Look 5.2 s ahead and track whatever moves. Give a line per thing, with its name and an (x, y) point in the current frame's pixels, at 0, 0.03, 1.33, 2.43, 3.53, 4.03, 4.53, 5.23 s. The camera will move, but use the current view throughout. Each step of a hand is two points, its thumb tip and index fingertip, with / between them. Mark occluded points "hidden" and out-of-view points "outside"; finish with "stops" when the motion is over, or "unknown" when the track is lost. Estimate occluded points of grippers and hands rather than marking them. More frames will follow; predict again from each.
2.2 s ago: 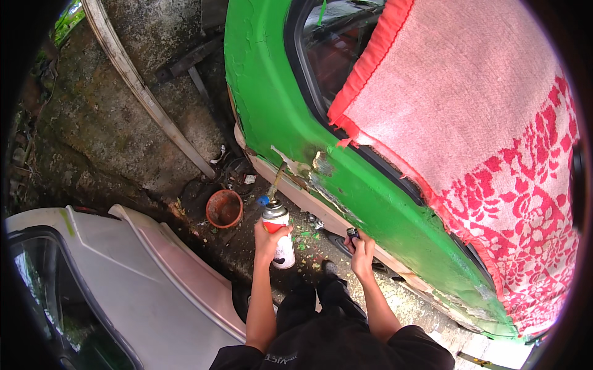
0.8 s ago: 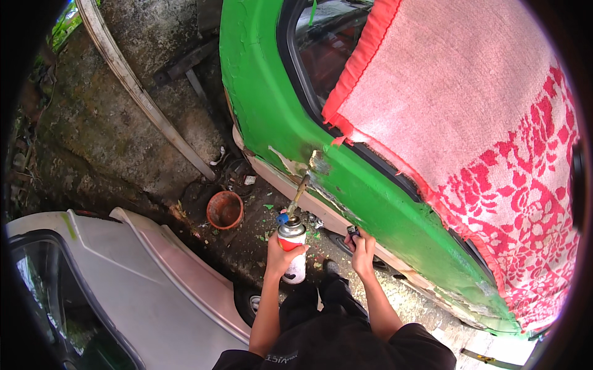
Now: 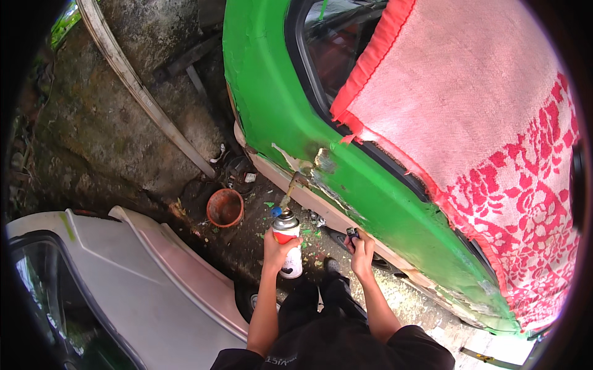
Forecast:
butane canister blowtorch: (286, 234) (287, 234) (289, 230) (291, 229) (287, 228) (282, 225) (277, 220) (291, 230)
left hand: (300, 240)/(292, 231) (300, 240)/(292, 231) (303, 236)/(296, 227) (303, 235)/(296, 226) (301, 234)/(294, 225) (296, 233)/(290, 216) (290, 225)/(284, 212) (305, 236)/(296, 227)

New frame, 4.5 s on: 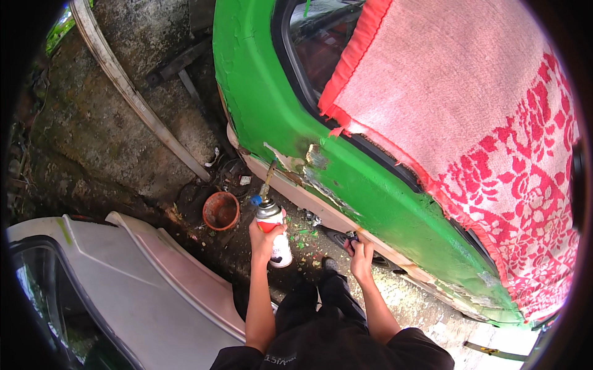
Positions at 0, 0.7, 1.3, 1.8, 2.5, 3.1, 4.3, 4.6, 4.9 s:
butane canister blowtorch: (271, 222) (286, 232) (300, 262) (311, 286) (304, 298) (317, 346) outside outside outside
small purple lighter: (351, 237) (353, 237) (347, 237) (332, 264) (323, 272) (357, 280) (426, 362) (438, 368) outside
left hand: (285, 227)/(278, 214) (300, 237)/(291, 229) (311, 258)/(289, 253) (315, 282)/(293, 281) (309, 292)/(289, 293) (326, 330)/(304, 336) outside outside outside
right hand: (354, 242)/(346, 237) (355, 242)/(348, 233) (346, 240)/(342, 243) (319, 270)/(326, 268) (311, 273)/(319, 283) (355, 271)/(349, 282) (424, 360)/(424, 358) (437, 365)/(436, 364) outside

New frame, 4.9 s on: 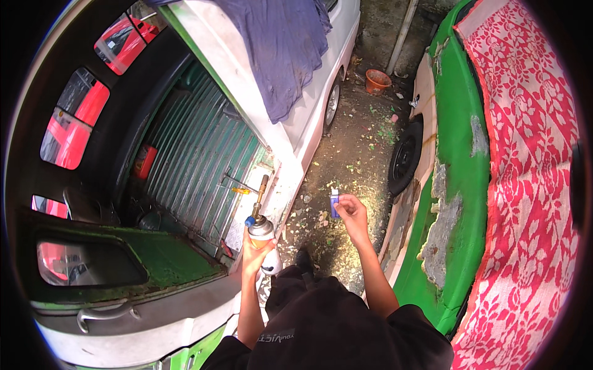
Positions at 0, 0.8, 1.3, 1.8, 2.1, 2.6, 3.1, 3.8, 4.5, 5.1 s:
butane canister blowtorch: (262, 237) (221, 252) (223, 232) (231, 221) (233, 222) (221, 223) stops
small purple lighter: (335, 203) (259, 219) (245, 205) (239, 204) (240, 204) (238, 204) hidden hidden (235, 206) (235, 206)
yellow-handled screwdriver: (238, 190) (238, 190) (238, 190) (238, 190) (238, 190) (238, 190) (235, 191) (229, 197) (259, 206) (345, 158)
small metal hammer: (230, 178) (230, 178) (230, 178) (230, 178) (230, 178) (230, 176) (231, 178) (229, 172) (309, 185) (390, 182)
left hand: (276, 239)/(260, 223) (226, 250)/(218, 247) (224, 229)/(221, 229) (230, 217)/(230, 218) (230, 217)/(231, 221) (235, 205)/(232, 203) (247, 193)/(242, 191) (237, 200)/(230, 198) (255, 215)/(265, 212) (339, 162)/(344, 158)
right hand: (335, 204)/(337, 199) (260, 217)/(259, 213) (247, 207)/(247, 204) (243, 204)/(243, 202) (250, 197)/(249, 193) (252, 191)/(253, 184) (256, 191)/(257, 188) (250, 187)/(251, 187) (312, 199)/(306, 205) (387, 197)/(379, 199)

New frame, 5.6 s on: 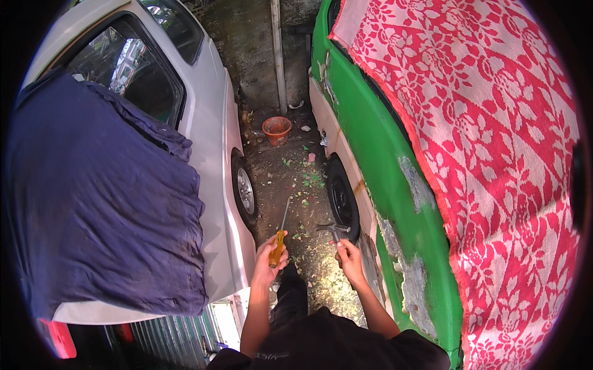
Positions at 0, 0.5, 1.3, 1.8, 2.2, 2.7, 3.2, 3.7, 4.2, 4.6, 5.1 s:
yellow-handled screwdriver: (279, 243) (279, 163) (313, 93) (318, 85) (317, 83) stops
small metal hammer: (334, 229) (320, 165) (330, 102) (327, 96) (323, 97) (314, 93) stops
left hand: (276, 244)/(285, 233) (277, 163)/(285, 166) (313, 95)/(316, 101) (319, 87)/(321, 93) (319, 85)/(319, 91) (321, 83)/(321, 90) stops
right hand: (339, 244)/(331, 244) (321, 180)/(317, 183) (331, 112)/(328, 113) (326, 105)/(325, 106) (321, 108)/(321, 107) (316, 101)/(319, 98) (316, 102)/(319, 99) (316, 100)/(319, 96) (318, 100)/(321, 96) (321, 104)/(323, 99) (320, 104)/(323, 101)

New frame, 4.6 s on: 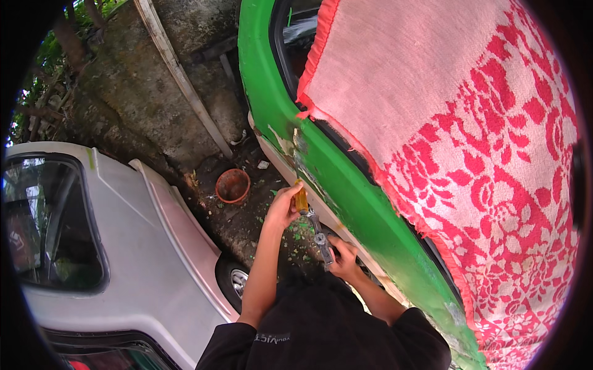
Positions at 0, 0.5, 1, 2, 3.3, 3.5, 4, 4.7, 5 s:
small metal hammer: (320, 239) (314, 229) (313, 224) (315, 228) (311, 236) (310, 233) (318, 237) (314, 236) (309, 236)

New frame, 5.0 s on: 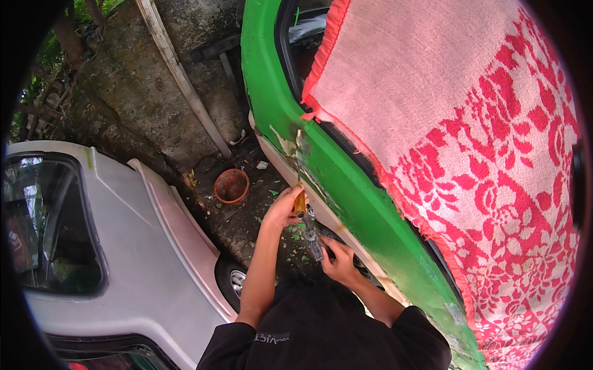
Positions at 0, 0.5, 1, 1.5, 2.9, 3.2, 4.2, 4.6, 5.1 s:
small metal hammer: (311, 237) (324, 233) (324, 233) (315, 242) (321, 232) (315, 238) (308, 234) (321, 243) (314, 236)
left hand: (302, 184)/(304, 195) (294, 195)/(300, 202) (298, 185)/(310, 196) (302, 180)/(309, 192) (300, 178)/(304, 189) (302, 182)/(305, 191) (302, 181)/(305, 191) (303, 181)/(306, 191) (300, 178)/(303, 187)

